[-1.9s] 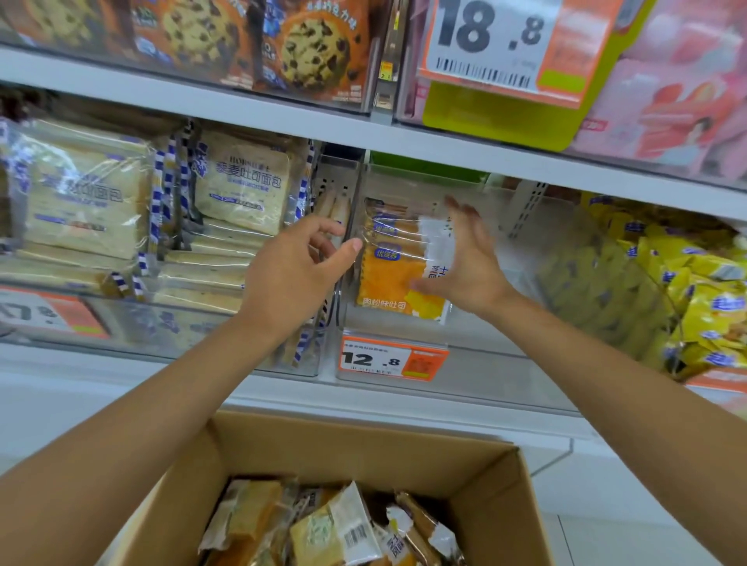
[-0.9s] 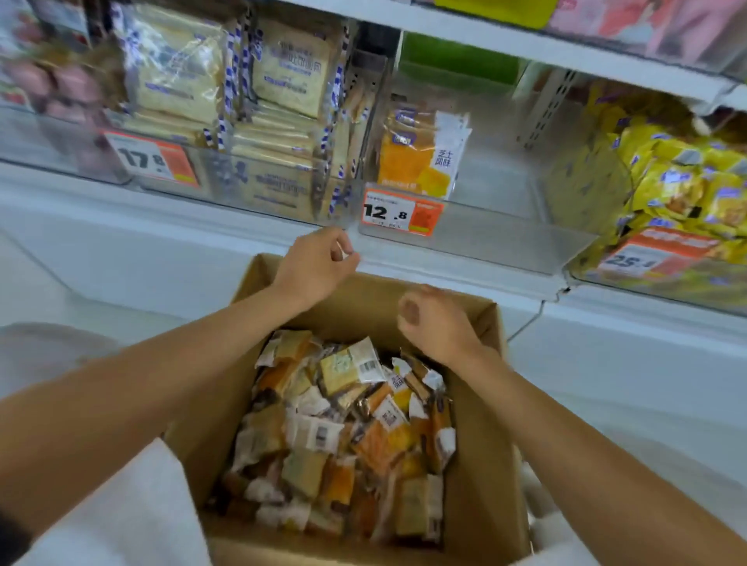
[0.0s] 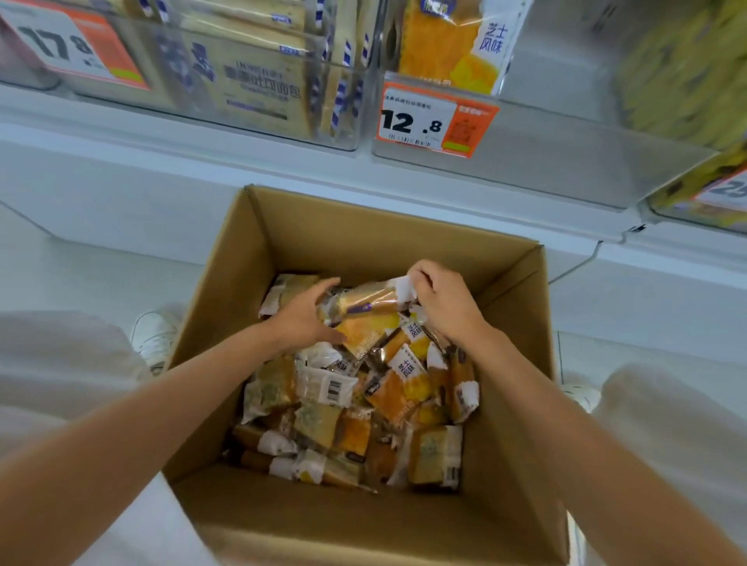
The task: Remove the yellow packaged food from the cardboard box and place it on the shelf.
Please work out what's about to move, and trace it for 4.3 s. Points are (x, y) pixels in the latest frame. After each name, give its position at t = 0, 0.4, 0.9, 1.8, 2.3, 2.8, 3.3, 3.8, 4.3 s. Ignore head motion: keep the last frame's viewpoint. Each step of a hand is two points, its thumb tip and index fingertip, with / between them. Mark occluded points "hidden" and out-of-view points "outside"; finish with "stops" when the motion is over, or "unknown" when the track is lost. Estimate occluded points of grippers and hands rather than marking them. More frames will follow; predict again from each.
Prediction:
yellow toast packet: (368, 299) (316, 283) (295, 292) (322, 258) (356, 219) (466, 70) (482, 8) (450, 24) (456, 34)
yellow toast packet: (326, 386) (326, 386) (363, 353) (364, 295) (411, 237) (476, 206) (492, 49) (446, 76) (451, 75)
left hand: (349, 340)/(344, 293) (326, 313)/(314, 294) (295, 306)/(285, 291) (342, 272)/(353, 281) (414, 272)/(381, 234) (445, 113)/(466, 135) outside outside outside
right hand: (417, 273)/(410, 289) (403, 310)/(397, 318) (381, 339)/(383, 347) (369, 304)/(371, 254) (398, 221)/(426, 234) (465, 167)/(503, 37) (486, 61)/outside (430, 102)/(448, 3) (425, 73)/(445, 2)

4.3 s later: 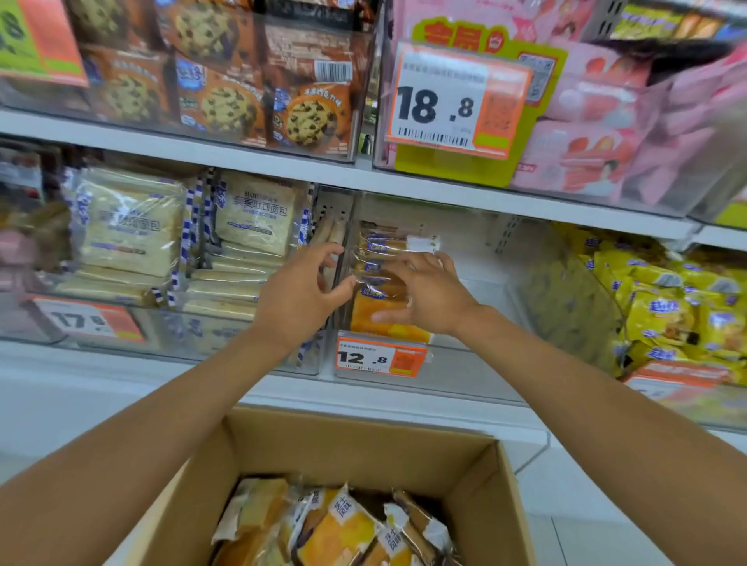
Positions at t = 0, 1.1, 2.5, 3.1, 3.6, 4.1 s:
yellow toast packet: (340, 531) (330, 557) (343, 510) (435, 285) (396, 320) (398, 332)
left hand: (354, 276)/(343, 247) (265, 549)/(264, 545) (315, 472)/(304, 523) (427, 271)/(388, 271) (368, 314)/(370, 270) (364, 315)/(367, 284)
right hand: (371, 316)/(382, 266) (343, 544)/(349, 542) (347, 462)/(355, 463) (438, 287)/(479, 242) (401, 343)/(422, 299) (436, 313)/(451, 277)

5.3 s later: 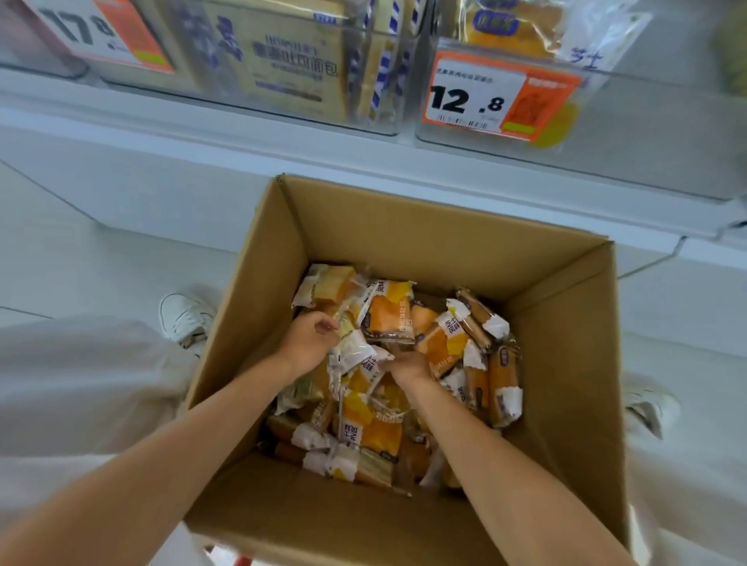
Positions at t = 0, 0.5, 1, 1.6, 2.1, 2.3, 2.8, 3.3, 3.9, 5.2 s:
yellow toast packet: (383, 379) (405, 336) (331, 336) (371, 303) (488, 120) outside (590, 3) (571, 21) (569, 6) (569, 6)
yellow toast packet: hidden (391, 395) (378, 383) (425, 323) (665, 121) outside outside outside outside outside
left hand: (339, 335)/(339, 329) (393, 330)/(370, 312) (323, 325)/(318, 316) (401, 325)/(387, 299) (523, 49)/(501, 51) outside (660, 43)/outside (655, 99)/(625, 7) outside outside
right hand: (378, 364)/(388, 353) (443, 307)/(431, 311) (380, 411)/(385, 411) (421, 330)/(481, 270) (689, 134)/(730, 88) outside outside outside outside (696, 7)/outside

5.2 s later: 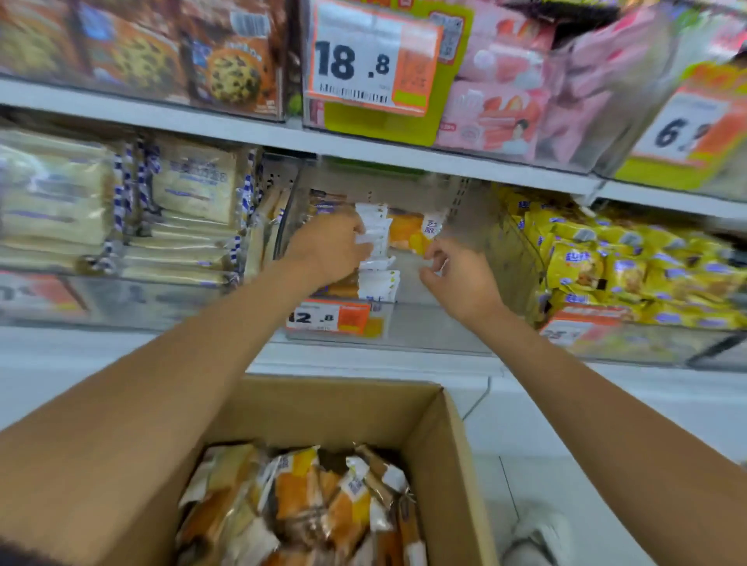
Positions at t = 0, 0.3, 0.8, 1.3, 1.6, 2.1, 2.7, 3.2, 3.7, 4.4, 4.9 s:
yellow toast packet: hidden (247, 548) (247, 548) (275, 523) (277, 513) (280, 487) (212, 496) (251, 483) (282, 455) (421, 257) (418, 237)
yellow toast packet: (298, 481) (298, 481) (298, 481) (298, 481) (296, 484) (292, 489) (288, 495) (321, 471) (346, 427) (425, 287) (422, 257)
left hand: (371, 244)/(361, 241) (324, 388)/(315, 398) (215, 505)/(217, 506) (296, 557)/(279, 500) (252, 525)/(261, 505) (252, 509)/(253, 510) (210, 518)/(203, 494) (240, 492)/(250, 478) (291, 428)/(306, 432) (428, 322)/(414, 260) (368, 241)/(357, 213)
right hand: (422, 268)/(426, 261) (367, 410)/(368, 403) (290, 542)/(292, 530) (281, 511)/(277, 510) (315, 479)/(324, 447) (297, 494)/(298, 483) (291, 506)/(301, 498) (329, 488)/(335, 460) (347, 459)/(363, 438) (423, 310)/(438, 251) (414, 266)/(422, 221)

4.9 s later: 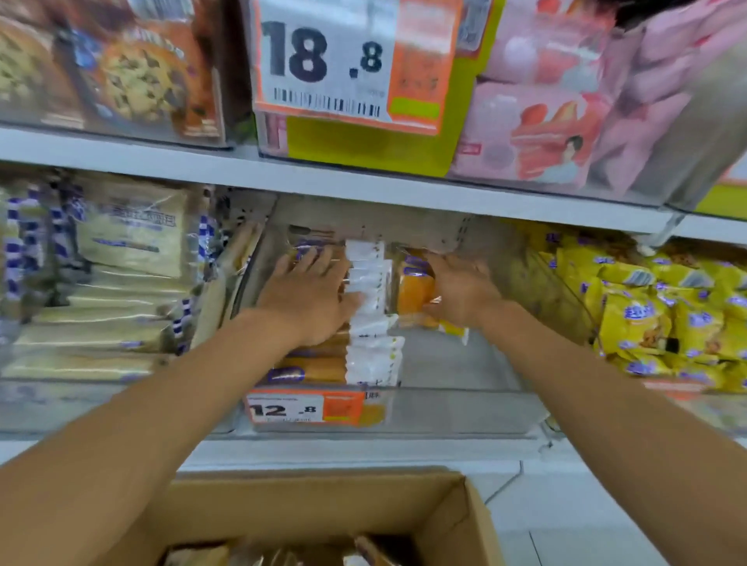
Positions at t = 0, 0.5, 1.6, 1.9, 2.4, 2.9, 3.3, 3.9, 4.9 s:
yellow toast packet: (428, 298) (417, 282) (417, 286) (427, 292) stops
left hand: (362, 289)/(348, 251) (362, 289)/(348, 253) (366, 289)/(350, 258) (343, 393)/(330, 409) outside outside outside outside outside
right hand: (419, 310)/(427, 255) (402, 297)/(410, 231) (404, 295)/(420, 245) (393, 419)/(397, 404) outside outside outside outside outside/(329, 564)

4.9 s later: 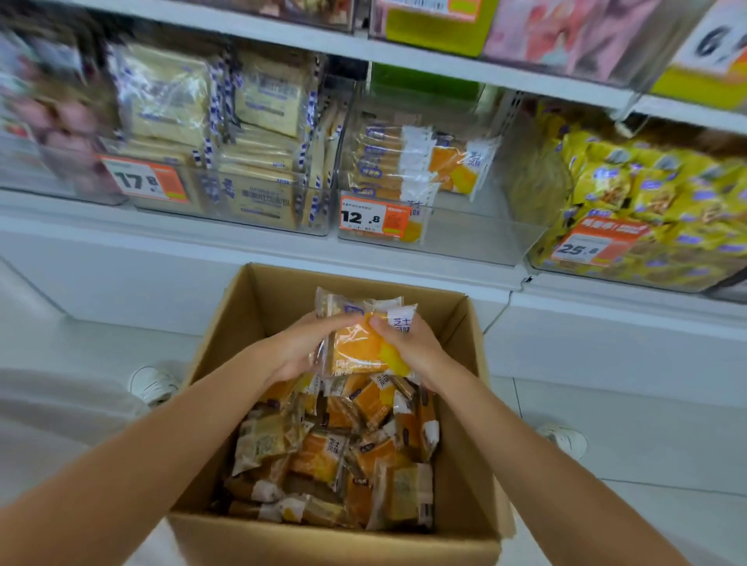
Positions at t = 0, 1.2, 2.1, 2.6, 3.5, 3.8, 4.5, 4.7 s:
yellow toast packet: (350, 317) (461, 170) (460, 175) (459, 169) (471, 158) hidden hidden hidden
yellow toast packet: (373, 344) (459, 190) (456, 192) (456, 189) (481, 179) (481, 179) hidden hidden
yellow toast packet: hidden hidden hidden hidden (402, 362) (380, 352) (298, 365) (300, 370)
left hand: (369, 322)/(362, 326) (452, 183)/(455, 142) (428, 176)/(441, 149) (443, 161)/(437, 137) (299, 376)/(298, 377) (313, 374)/(312, 361) (289, 365)/(289, 358) (292, 374)/(290, 363)
right hand: (366, 315)/(379, 314) (455, 203)/(484, 180) (455, 194)/(486, 169) (461, 188)/(505, 149) (396, 370)/(408, 358) (397, 349)/(388, 349) (375, 385)/(364, 378) (375, 394)/(362, 385)

